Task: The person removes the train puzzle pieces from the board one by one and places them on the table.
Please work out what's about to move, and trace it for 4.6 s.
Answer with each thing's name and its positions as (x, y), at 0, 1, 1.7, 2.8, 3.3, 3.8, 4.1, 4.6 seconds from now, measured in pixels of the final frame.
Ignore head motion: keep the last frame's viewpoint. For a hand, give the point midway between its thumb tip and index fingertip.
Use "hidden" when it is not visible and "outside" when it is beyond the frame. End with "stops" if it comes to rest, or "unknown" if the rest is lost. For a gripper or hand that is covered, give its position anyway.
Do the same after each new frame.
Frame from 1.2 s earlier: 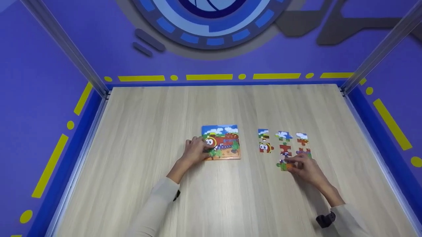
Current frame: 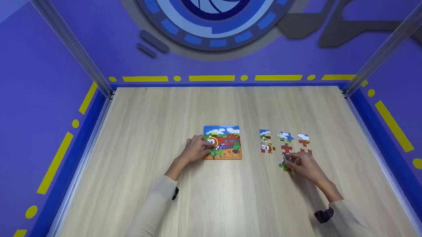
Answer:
puzzle corner piece with green trees: (210, 155) (210, 155) (211, 153) (211, 153) (212, 152) (211, 151) (216, 151) (225, 152)
right hand: (286, 163) (240, 158) (222, 152) (219, 154) (219, 153) (218, 152) (220, 150) (230, 150)

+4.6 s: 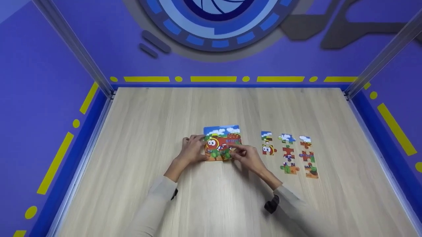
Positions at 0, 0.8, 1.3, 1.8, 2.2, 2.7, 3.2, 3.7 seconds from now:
puzzle corner piece with green trees: (226, 154) (248, 153) (267, 157) (270, 164) stops
right hand: (231, 152) (255, 154) (274, 158) (276, 163) (275, 167) (274, 166) (273, 166) (278, 163)

